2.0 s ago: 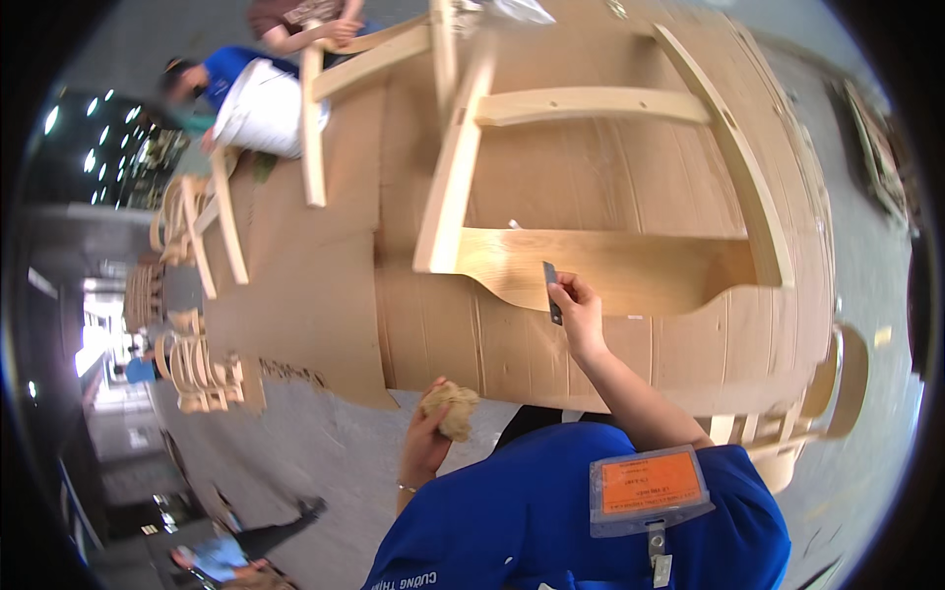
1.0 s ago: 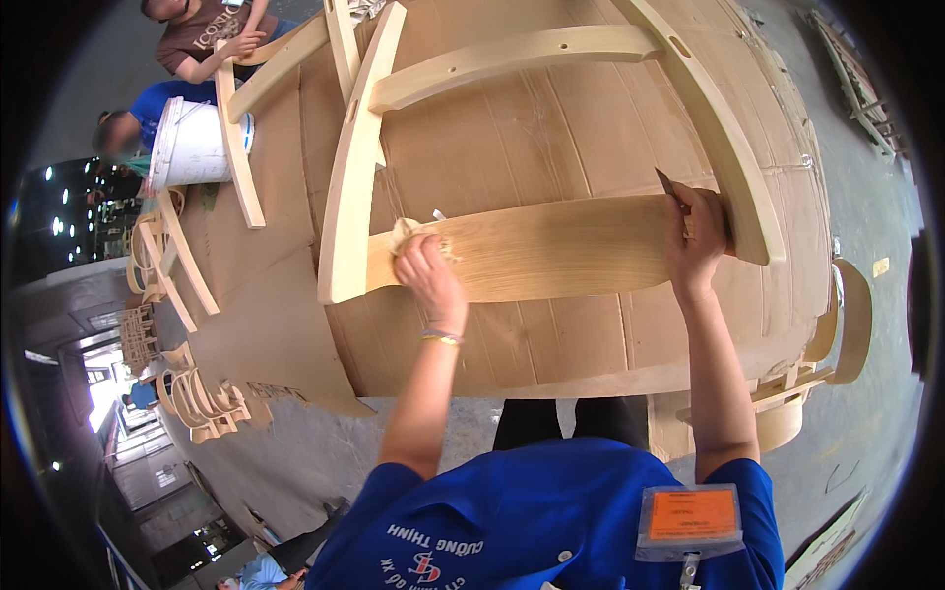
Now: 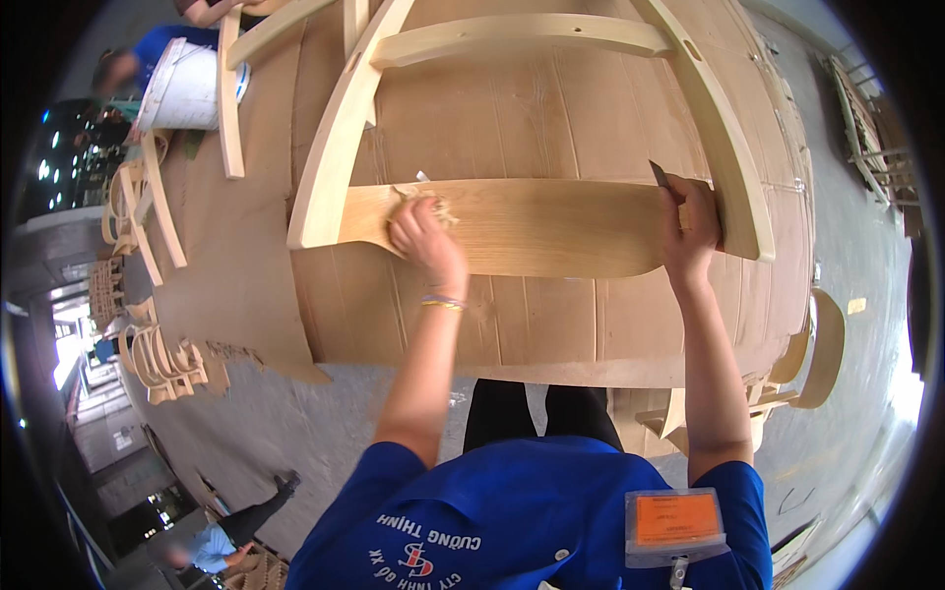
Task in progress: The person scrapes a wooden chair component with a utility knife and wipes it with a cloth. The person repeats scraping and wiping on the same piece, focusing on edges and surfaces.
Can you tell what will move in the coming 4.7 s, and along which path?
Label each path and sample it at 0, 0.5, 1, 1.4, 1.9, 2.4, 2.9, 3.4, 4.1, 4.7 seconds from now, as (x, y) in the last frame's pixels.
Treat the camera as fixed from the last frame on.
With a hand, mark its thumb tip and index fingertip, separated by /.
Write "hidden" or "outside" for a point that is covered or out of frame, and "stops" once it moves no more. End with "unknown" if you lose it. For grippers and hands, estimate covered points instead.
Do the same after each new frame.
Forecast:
crumpled beige cloth: (418, 209) (442, 198) (525, 187) (385, 226) (404, 260) (367, 344) (345, 311) (356, 309) (446, 297) (424, 235)
flat steel scraper blade: (661, 178) (662, 181) (661, 180) (658, 184) (657, 184) (384, 235) (371, 246) (410, 256) (449, 281) (305, 208)
left hand: (437, 222)/(434, 202) (473, 211)/(468, 184) (543, 200)/(548, 181) (399, 251)/(400, 221) (407, 279)/(418, 262) (362, 342)/(365, 327) (333, 296)/(343, 287) (345, 291)/(359, 288) (434, 264)/(465, 267) (263, 221)/(292, 187)
right hand: (668, 190)/(666, 180) (667, 190)/(667, 182) (669, 192)/(668, 183) (666, 194)/(663, 183) (664, 189)/(664, 179) (390, 249)/(391, 235) (376, 265)/(375, 246) (404, 267)/(408, 265) (413, 329)/(420, 302) (431, 244)/(449, 211)

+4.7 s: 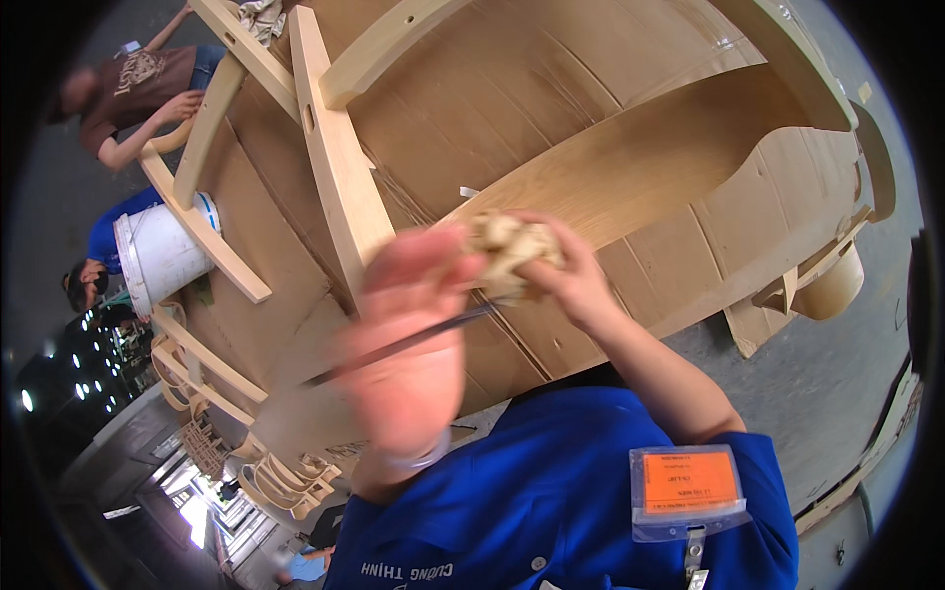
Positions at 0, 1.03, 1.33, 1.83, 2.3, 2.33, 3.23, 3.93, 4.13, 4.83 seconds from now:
crumpled beige cloth: (506, 254) (438, 302) (454, 235) (438, 249) (456, 233) (469, 231) (549, 217) (627, 189) (651, 188) (567, 226)
flat steel scraper blade: (399, 345) (282, 292) (286, 286) (286, 289) (279, 295) (282, 295) (276, 292) (305, 299) stops
left hand: (350, 388)/(365, 337) (246, 339)/(226, 272) (247, 332)/(234, 264) (248, 335)/(239, 265) (241, 336)/(233, 268) (242, 335)/(233, 267) (238, 325)/(233, 258) (263, 340)/(253, 252) (260, 337)/(254, 251) (268, 339)/(264, 249)
right hand: (521, 260)/(515, 213) (444, 287)/(439, 270) (460, 266)/(465, 231) (474, 274)/(462, 255) (517, 241)/(501, 226) (532, 234)/(513, 219) (596, 230)/(581, 208) (634, 219)/(630, 189) (667, 213)/(656, 181) (611, 243)/(597, 217)

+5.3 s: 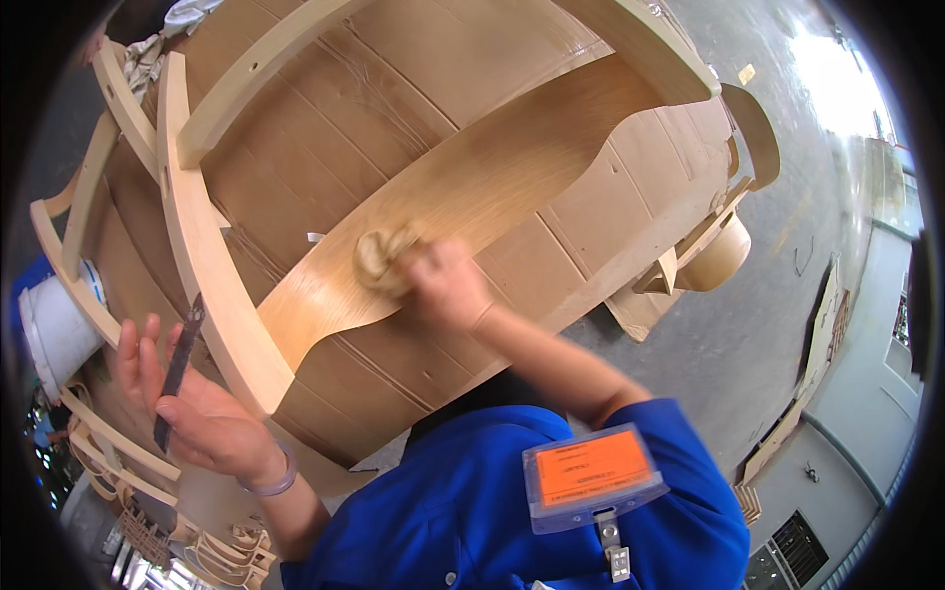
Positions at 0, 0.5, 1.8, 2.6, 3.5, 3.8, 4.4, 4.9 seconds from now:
crumpled beige cloth: (385, 260) (300, 289) (304, 305) (280, 303) (317, 341) (393, 326) (458, 382) (367, 441)
flat steel scraper blade: (179, 372) (184, 364) (179, 368) (173, 368) (183, 365) (284, 416) (477, 388) (411, 340)
left hand: (152, 410)/(138, 323) (161, 393)/(149, 319) (154, 404)/(142, 325) (145, 400)/(137, 321) (167, 383)/(159, 316) (245, 424)/(281, 371) (430, 404)/(460, 350) (345, 474)/(342, 417)
right hand: (436, 260)/(419, 241) (350, 305)/(328, 281) (338, 296)/(315, 275) (295, 310)/(277, 300) (338, 353)/(305, 349) (389, 316)/(376, 302) (493, 349)/(485, 320) (433, 357)/(428, 343)

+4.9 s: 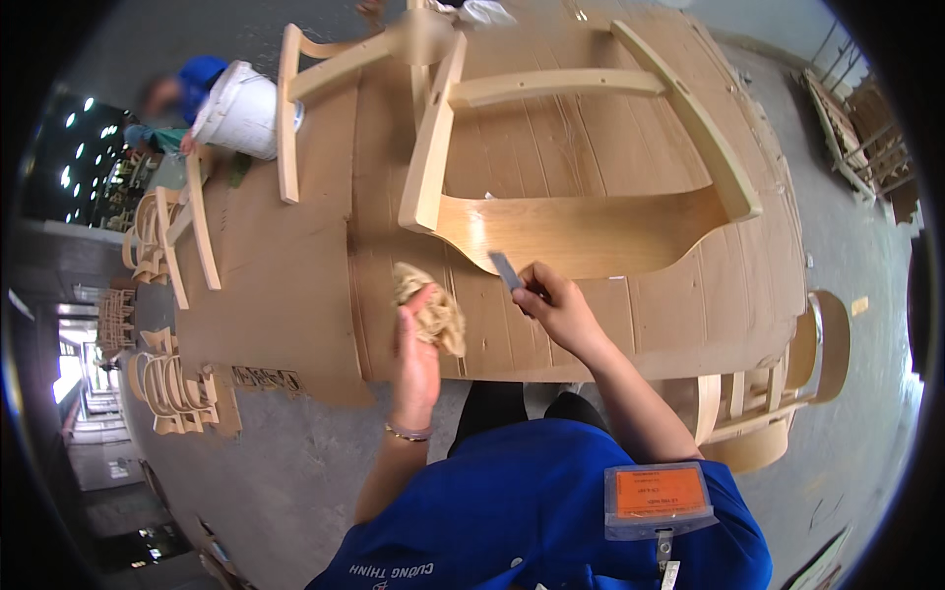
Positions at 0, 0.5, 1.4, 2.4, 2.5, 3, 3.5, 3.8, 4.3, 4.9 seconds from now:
crumpled beige cloth: (431, 311) (383, 291) (389, 284) (395, 280) (395, 280) (397, 278) stops
flat steel scraper blade: (508, 277) (467, 257) (465, 257) (459, 257) (447, 258) (449, 253) (465, 254) (463, 252) (465, 251) (454, 250)
wooden chair back frame: (583, 236) (583, 236) (539, 241) stops
left hand: (400, 313)/(429, 288) (359, 289)/(371, 274) (355, 245)/(365, 234) (367, 243)/(376, 233) (368, 243)/(377, 233) (369, 242)/(378, 233) (371, 239)/(379, 229) stops
right hand: (513, 298)/(515, 289) (471, 263)/(478, 262) (463, 265)/(469, 259) (454, 271)/(458, 266) (452, 271)/(456, 265) (455, 268)/(459, 262) (459, 268)/(463, 264) (460, 266)/(463, 263) (460, 266)/(462, 263) (450, 266)/(454, 262)

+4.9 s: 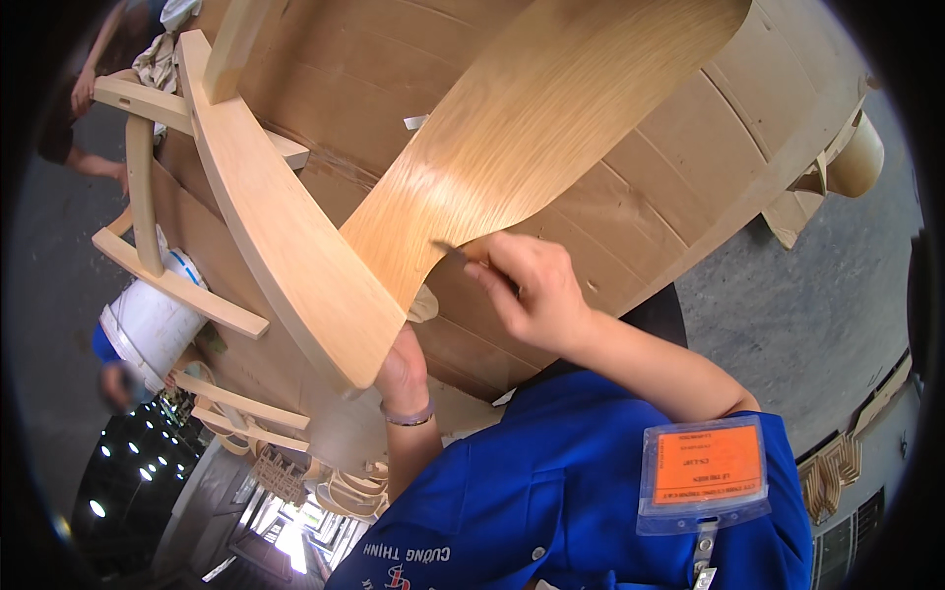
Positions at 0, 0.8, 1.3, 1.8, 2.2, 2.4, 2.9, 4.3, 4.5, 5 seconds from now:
crumpled beige cloth: (422, 304) (424, 303) (424, 304) (424, 304) (424, 303) (424, 304) (422, 306) (485, 332) stops
flat steel scraper blade: (453, 251) (449, 256) (443, 286) (454, 248) (434, 254) (440, 246) (431, 300) (460, 246) (467, 239) (467, 229)
wooden chair back frame: (529, 112) (525, 117) (525, 116) (526, 115) (526, 114) (526, 115) (526, 118) (564, 79) stops
left hand: (352, 309)/(348, 281) (347, 310)/(347, 278) (347, 310)/(348, 278) (347, 312)/(347, 279) (346, 312)/(347, 278) (346, 312)/(348, 279) (347, 310)/(349, 278) (463, 331)/(461, 308) stops
right hand: (474, 277)/(472, 269) (473, 278)/(473, 271) (472, 285)/(471, 277) (473, 280)/(474, 273) (460, 272)/(463, 266) (464, 281)/(461, 269) (463, 304)/(460, 294) (498, 262)/(494, 247) stops

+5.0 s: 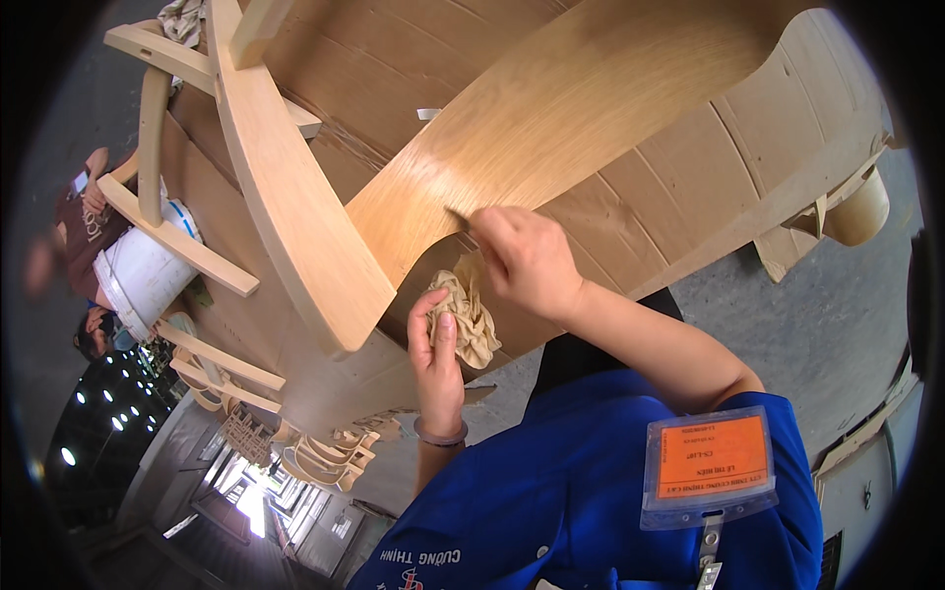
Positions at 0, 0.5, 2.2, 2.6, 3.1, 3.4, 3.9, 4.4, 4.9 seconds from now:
crumpled beige cloth: (465, 314) (464, 313) (462, 128) (408, 201) (476, 164) (416, 238) (464, 204) (414, 238) (427, 248)
flat steel scraper blade: (461, 218) (459, 213) (227, 348) (232, 308) stops
left hand: (440, 314)/(443, 291) (442, 312)/(439, 286) (186, 439)/(142, 350) (169, 403)/(136, 306) (172, 403)/(138, 302) (174, 388)/(144, 299) (172, 401)/(134, 304) (175, 400)/(138, 311) (171, 389)/(144, 306)
right hand: (484, 255)/(484, 240) (483, 243)/(476, 230) (476, 160)/(464, 131) (420, 212)/(406, 190) (468, 164)/(459, 140) (425, 252)/(405, 234) (475, 154)/(455, 138) (408, 238)/(402, 219) (422, 258)/(424, 240)

